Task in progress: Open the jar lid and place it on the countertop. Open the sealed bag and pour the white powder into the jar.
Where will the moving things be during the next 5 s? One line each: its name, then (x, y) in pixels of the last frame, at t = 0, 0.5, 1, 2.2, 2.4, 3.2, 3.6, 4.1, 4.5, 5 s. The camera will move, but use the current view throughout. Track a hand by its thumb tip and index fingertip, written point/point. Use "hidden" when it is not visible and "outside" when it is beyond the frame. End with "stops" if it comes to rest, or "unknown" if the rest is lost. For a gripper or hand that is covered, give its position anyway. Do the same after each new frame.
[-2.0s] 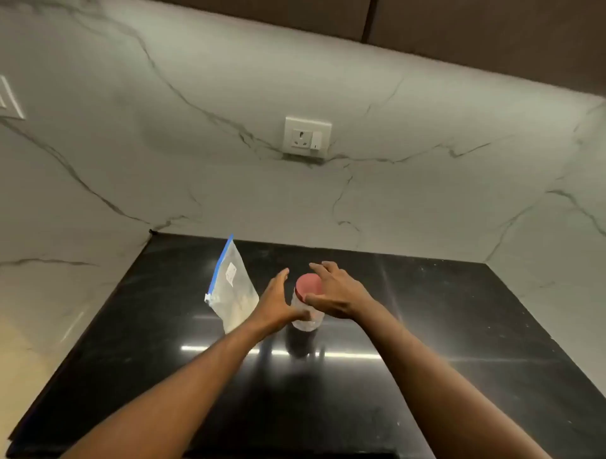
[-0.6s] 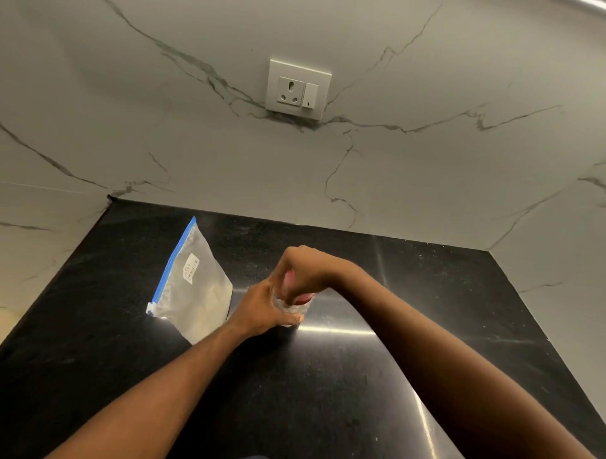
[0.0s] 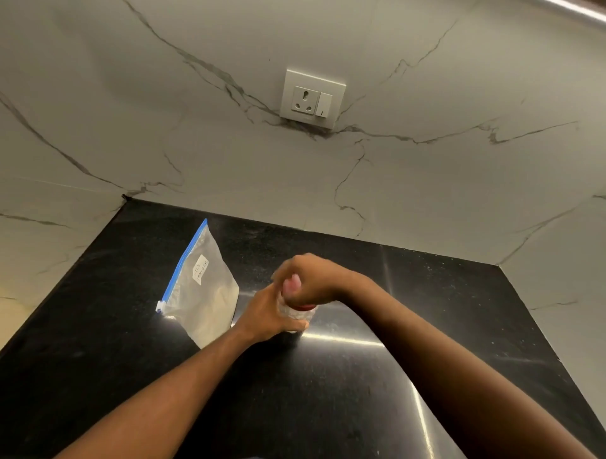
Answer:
red jar lid: (299, 292) (301, 274) (337, 322) stops
clear zip bag with blue seal: (201, 286) (201, 286) (201, 286) (202, 305) (202, 302) (200, 294) (204, 295) (200, 295) (205, 298) (219, 271)
left hand: (309, 325)/(302, 286) (310, 325)/(299, 286) (310, 328)/(282, 281) (165, 318)/(155, 309) (161, 316)/(150, 305) (144, 261)/(160, 272) (181, 266)/(186, 267) (162, 266)/(159, 261) (195, 244)/(202, 256) (233, 221)/(224, 239)
right hand: (285, 294)/(272, 282) (300, 297)/(284, 261) (322, 336)/(342, 339) (163, 303)/(147, 298) (171, 292)/(153, 287) (193, 243)/(204, 254) (188, 261)/(189, 267) (208, 263)/(206, 277) (216, 276)/(216, 286) (248, 265)/(245, 271)

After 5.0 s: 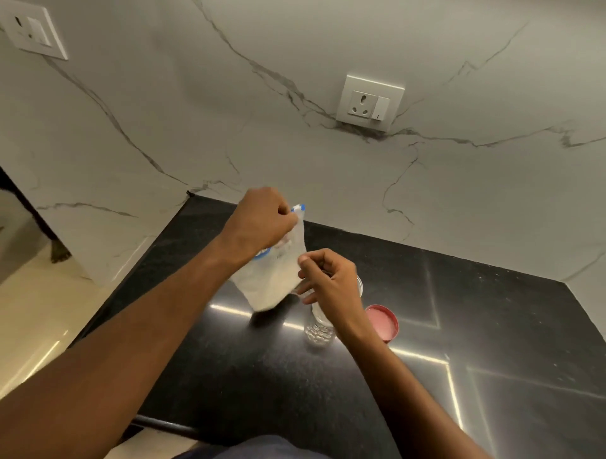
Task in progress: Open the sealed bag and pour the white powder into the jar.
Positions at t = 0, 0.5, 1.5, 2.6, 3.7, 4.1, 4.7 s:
clear zip bag with blue seal: (273, 263) (385, 217) (413, 278) (403, 264) (401, 258) stops
left hand: (290, 216)/(282, 232) (422, 155)/(401, 176) (393, 246)/(396, 249) (343, 237)/(349, 235) (335, 241)/(340, 238) stops
right hand: (304, 257)/(300, 263) (433, 231)/(398, 243) (486, 281)/(476, 279) (473, 236)/(486, 233) (459, 224)/(469, 218) stops

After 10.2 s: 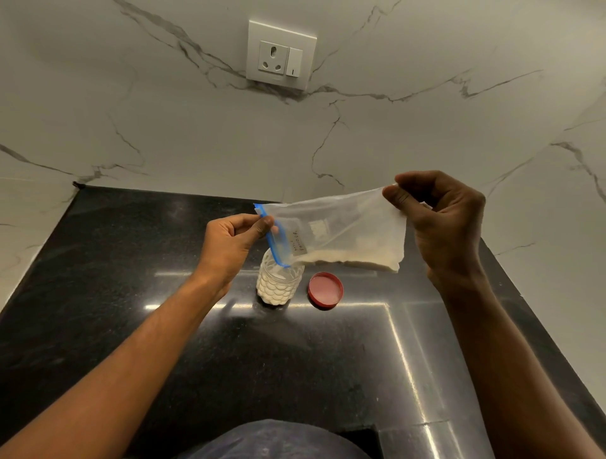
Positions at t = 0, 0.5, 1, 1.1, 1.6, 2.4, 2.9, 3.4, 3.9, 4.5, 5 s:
clear zip bag with blue seal: (335, 229) (332, 237) (331, 235) (331, 235) (327, 240) (327, 230) (332, 226) (329, 235) (330, 231) (325, 230) (326, 227)
left hand: (269, 222)/(271, 218) (338, 209)/(318, 175) (353, 205)/(356, 202) (353, 206)/(355, 202) (265, 238)/(258, 230) (271, 240)/(275, 235) (278, 233)/(280, 227) (277, 235)/(280, 229) stops
right hand: (387, 189)/(396, 179) (381, 198)/(389, 188) (370, 234)/(393, 194) (371, 246)/(372, 228) (375, 240)/(375, 244) (381, 226)/(370, 222) (384, 224)/(378, 219) (377, 229)/(376, 218) (381, 225)/(376, 220) (377, 219)/(374, 217) (379, 214)/(377, 210)

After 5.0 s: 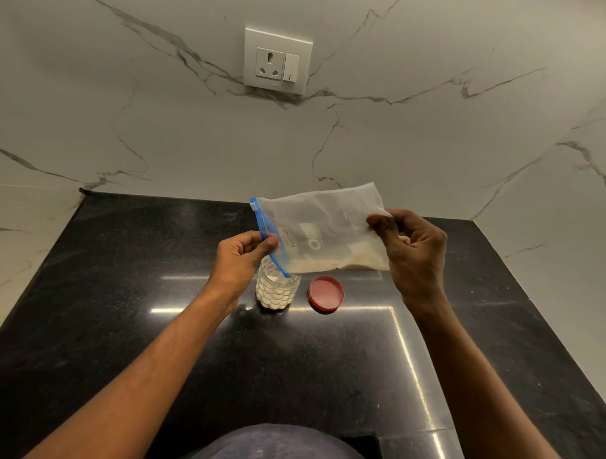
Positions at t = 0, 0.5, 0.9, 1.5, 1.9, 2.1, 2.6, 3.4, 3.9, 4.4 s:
clear zip bag with blue seal: (323, 231) (321, 229) (320, 227) (317, 231) (316, 228) (314, 227) (305, 226) (299, 226) (291, 229) (297, 229)
left hand: (272, 242)/(275, 234) (271, 241)/(273, 234) (272, 241)/(274, 234) (272, 243)/(273, 236) (271, 241)/(273, 235) (270, 242)/(272, 235) (267, 244)/(269, 238) (260, 248)/(260, 243) stops
right hand: (374, 217)/(372, 213) (371, 214)/(369, 212) (370, 211)/(367, 209) (367, 211)/(364, 207) (363, 208)/(361, 205) (359, 204)/(357, 199) (349, 204)/(347, 201) (338, 234)/(339, 229) (339, 241)/(333, 231) (344, 234)/(340, 231)

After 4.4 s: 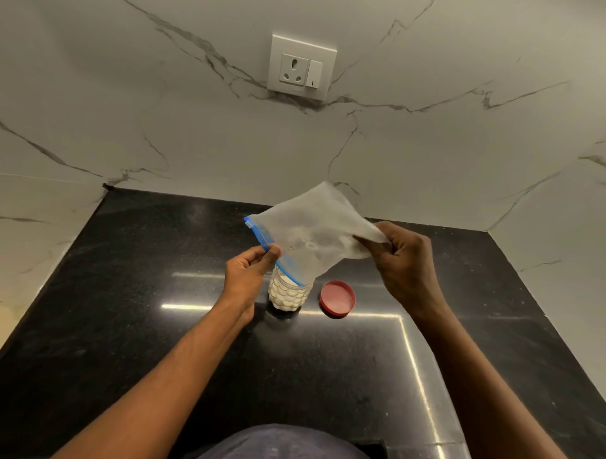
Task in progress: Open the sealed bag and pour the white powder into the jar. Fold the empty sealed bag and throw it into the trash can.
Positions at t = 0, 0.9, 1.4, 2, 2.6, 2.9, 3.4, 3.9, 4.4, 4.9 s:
clear zip bag with blue seal: (313, 233) (330, 234) (335, 251) (312, 303) (317, 302) (320, 305) (320, 296) (306, 284) (319, 259) (312, 251)
left hand: (277, 249)/(276, 245) (286, 241)/(286, 234) (336, 184)/(334, 187) (335, 262)/(338, 247) (355, 264)/(355, 260) (318, 254)/(320, 251) (291, 251)/(294, 220) (289, 261)/(291, 247) (267, 286)/(278, 247) (286, 249)/(286, 244)
right hand: (361, 240)/(357, 236) (375, 211)/(373, 203) (369, 287)/(376, 267) (379, 266)/(368, 257) (368, 271)/(361, 266) (378, 266)/(372, 262) (384, 260)/(378, 256) (336, 281)/(333, 264) (350, 280)/(343, 267) (365, 269)/(342, 253)

